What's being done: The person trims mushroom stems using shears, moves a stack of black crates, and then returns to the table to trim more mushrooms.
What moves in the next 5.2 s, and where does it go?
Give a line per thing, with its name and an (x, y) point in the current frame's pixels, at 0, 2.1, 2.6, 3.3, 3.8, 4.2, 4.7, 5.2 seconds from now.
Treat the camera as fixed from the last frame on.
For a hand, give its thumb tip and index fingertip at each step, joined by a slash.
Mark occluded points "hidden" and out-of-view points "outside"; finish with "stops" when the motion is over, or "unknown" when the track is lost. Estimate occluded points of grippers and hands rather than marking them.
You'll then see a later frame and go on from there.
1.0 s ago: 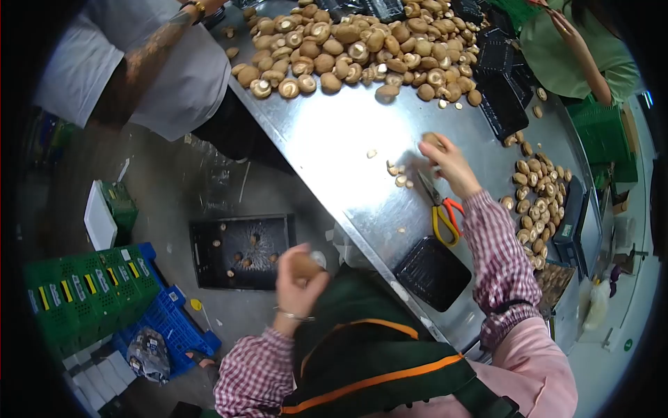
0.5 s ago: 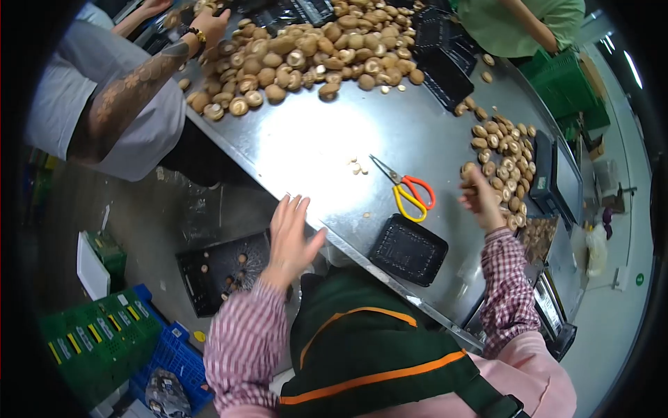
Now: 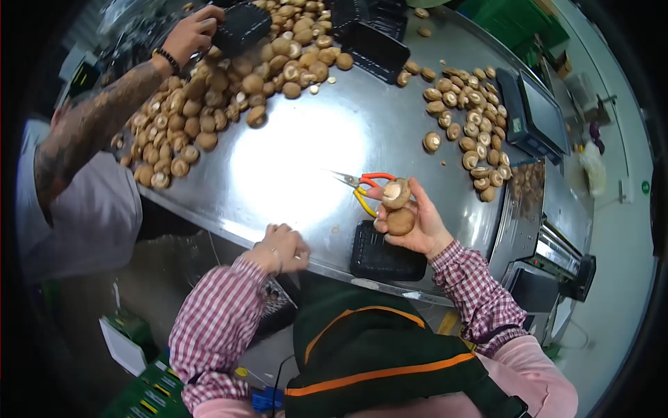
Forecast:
brown mushroom: hidden (311, 124) (327, 157) (404, 177) (434, 167) (465, 164) hidden hidden
brown mushroom: hidden (368, 70) (368, 70) (368, 70) (368, 70) (368, 70) (368, 70) (445, 88)
left hand: (300, 259)/(303, 253) (317, 98)/(322, 99) (328, 118)/(345, 122) (269, 223)/(271, 212) (435, 177)/(438, 153) (410, 187)/(412, 181) (251, 192)/(249, 186) (321, 74)/(327, 58)
right hand: (412, 175)/(370, 190) (441, 167)/(444, 160) (438, 158)/(438, 149) (445, 163)/(449, 156) (444, 235)/(440, 239) (477, 179)/(471, 180) (359, 91)/(363, 80) (426, 94)/(436, 78)

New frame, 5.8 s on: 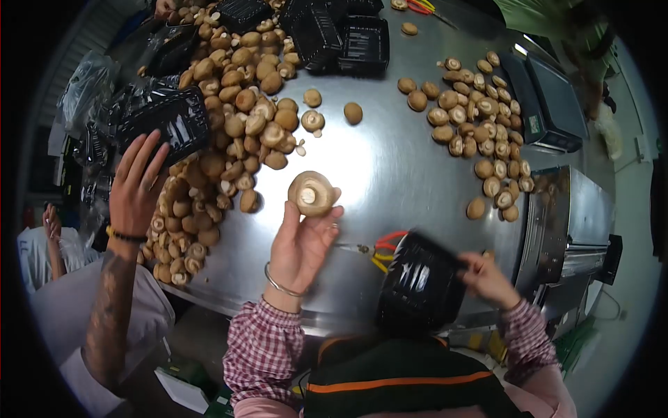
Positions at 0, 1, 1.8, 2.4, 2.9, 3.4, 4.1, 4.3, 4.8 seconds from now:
red and yellow shears: (378, 251) (385, 255) (344, 366) (443, 333) (434, 297) (403, 323) (422, 338) (431, 324) (396, 318)
brown mushroom: (311, 193) (295, 295) (291, 363) (441, 219) (477, 209) stops
brown mushroom: (353, 113) (353, 113) (353, 113) (353, 113) (342, 186) (324, 304) (399, 263) hidden hidden
brown mushroom: (248, 201) (248, 201) (248, 201) (248, 201) (248, 201) (248, 201) (248, 201) (248, 201) (249, 278)
left hand: (283, 200)/(314, 183) (276, 327)/(287, 287) (286, 387)/(272, 373) (401, 300)/(384, 269) (350, 124)/(350, 102) (320, 323)/(319, 288) (379, 303)/(364, 278) (297, 245)/(276, 230) (226, 293)/(237, 265)
right hand: (462, 269)/(457, 253) (380, 282)/(374, 245) (327, 391)/(317, 375) (421, 359)/(415, 344) (420, 305)/(419, 284) (388, 348)/(382, 312) (393, 366)/(391, 338) (402, 351)/(406, 321) (370, 343)/(366, 313)

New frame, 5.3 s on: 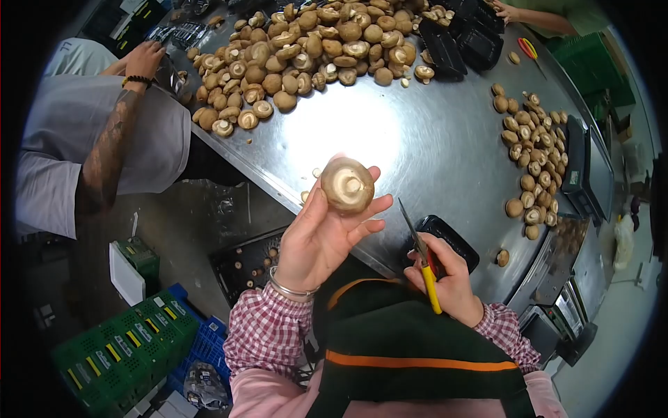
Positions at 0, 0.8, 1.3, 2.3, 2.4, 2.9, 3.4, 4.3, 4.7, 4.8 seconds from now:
red and yellow shears: (426, 266) (430, 259) (400, 253) (440, 253) (434, 248) (437, 226) (418, 235) (435, 238) (448, 242) (441, 238)
brown mushroom: (348, 186) (286, 263) hidden hidden hidden hidden hidden hidden hidden hidden
brown mushroom: (284, 101) (284, 101) (284, 101) (300, 113) (305, 109) (371, 130) (377, 179) hidden hidden hidden
brown mushroom: hidden hidden hidden (269, 120) (269, 120) (269, 120) (269, 120) (303, 126) (381, 191) (378, 193)
left hand: (315, 183)/(343, 155) (277, 266)/(280, 238) (271, 118)/(252, 99) (320, 124)/(302, 98) (309, 116)/(300, 98) (354, 117)/(379, 112) (396, 199)/(374, 153) (317, 132)/(306, 111) (405, 206)/(396, 157) (402, 209)/(390, 164)
right hand: (405, 272)/(416, 234) (410, 267)/(420, 231) (384, 260)/(390, 224) (418, 261)/(431, 229) (415, 253)/(427, 220) (419, 241)/(433, 198) (400, 245)/(412, 210) (425, 247)/(432, 215) (433, 250)/(450, 212) (424, 248)/(442, 209)

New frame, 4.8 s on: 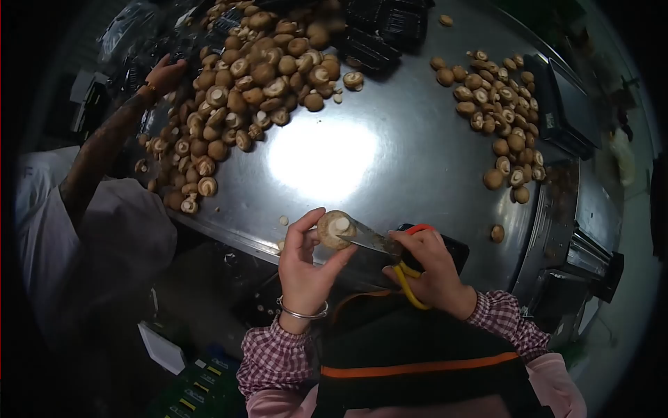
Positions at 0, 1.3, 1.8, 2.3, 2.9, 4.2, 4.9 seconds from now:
red and yellow shears: (401, 261) (415, 250) (393, 276) (417, 250) (397, 276) (386, 285) (402, 225)
brown mushroom: (336, 229) (434, 171) stops
brown mushroom: hidden (267, 137) (267, 335) hidden hidden hidden hidden
brown mushroom: hidden hidden hidden (267, 75) (255, 258) hidden hidden
left hand: (350, 249)/(323, 211) (250, 143)/(265, 131) (258, 313)/(239, 290) (282, 82)/(267, 69) (240, 274)/(252, 240) (243, 274)/(232, 262) (260, 173)/(261, 157)
right hand: (389, 273)/(392, 234) (398, 261)/(403, 229) (380, 290)/(380, 260) (398, 255)/(408, 225) (380, 287)/(381, 260) (374, 301)/(373, 275) (389, 231)/(388, 217)

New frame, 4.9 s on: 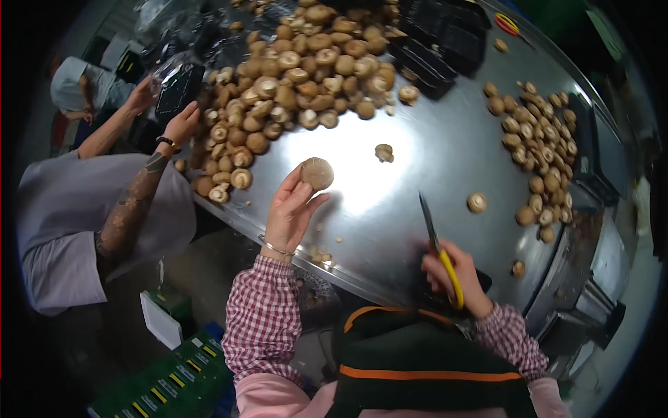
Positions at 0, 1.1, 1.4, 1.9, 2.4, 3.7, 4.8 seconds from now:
red and yellow shears: (441, 255) (483, 238) (481, 250) (427, 316) (410, 309) (389, 326) (407, 303)
brown mushroom: (408, 94) (416, 95) (409, 171) (339, 278) hidden hidden hidden
brown mushroom: hidden (241, 178) (241, 178) (241, 178) (241, 178) (320, 310) (341, 276)
left hand: (309, 182)/(310, 163) (423, 104)/(412, 89) (386, 154)/(418, 154) (347, 304)/(312, 262) (261, 218)/(238, 198) (333, 326)/(328, 298) (358, 287)/(345, 260)
right hand: (429, 260)/(429, 245) (471, 246)/(473, 225) (468, 259)/(470, 235) (411, 326)/(416, 292) (399, 319)/(400, 289) (378, 337)/(375, 311) (392, 322)/(396, 292)

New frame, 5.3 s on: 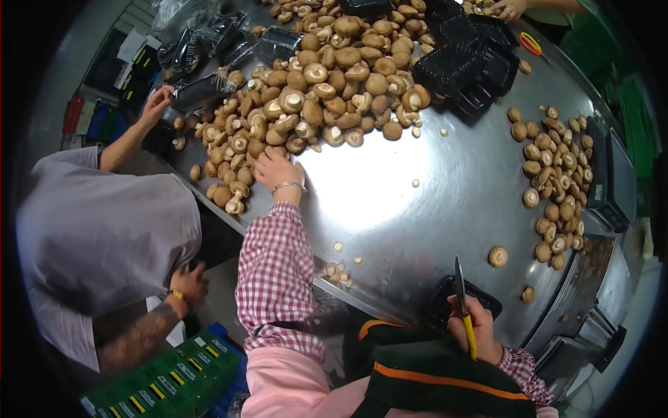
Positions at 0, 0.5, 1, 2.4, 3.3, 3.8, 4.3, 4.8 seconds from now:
red and yellow shears: (466, 316) (428, 331) (422, 344) (474, 315) (429, 328) (468, 324) (480, 298) (460, 337)
brown mushroom: (276, 153) (330, 277) (374, 318) hidden hidden hidden hidden hidden
brown mushroom: (392, 131) (392, 131) (392, 131) (393, 129) (386, 295) (517, 223) hidden hidden
brown mushroom: hidden hidden hidden hidden hidden hidden (399, 117) (521, 220)
left hand: (293, 162)/(271, 147) (292, 288)/(338, 252) (390, 334)/(359, 297) (413, 151)/(399, 125) (396, 320)/(377, 286) (471, 240)/(466, 203) (397, 123)/(391, 116) (470, 221)/(467, 212)
right hand: (445, 321)/(452, 296) (412, 342)/(421, 305) (403, 358)/(400, 325) (452, 322)/(462, 298) (412, 343)/(421, 306) (448, 328)/(457, 305) (460, 304)/(468, 281) (440, 344)/(447, 319)

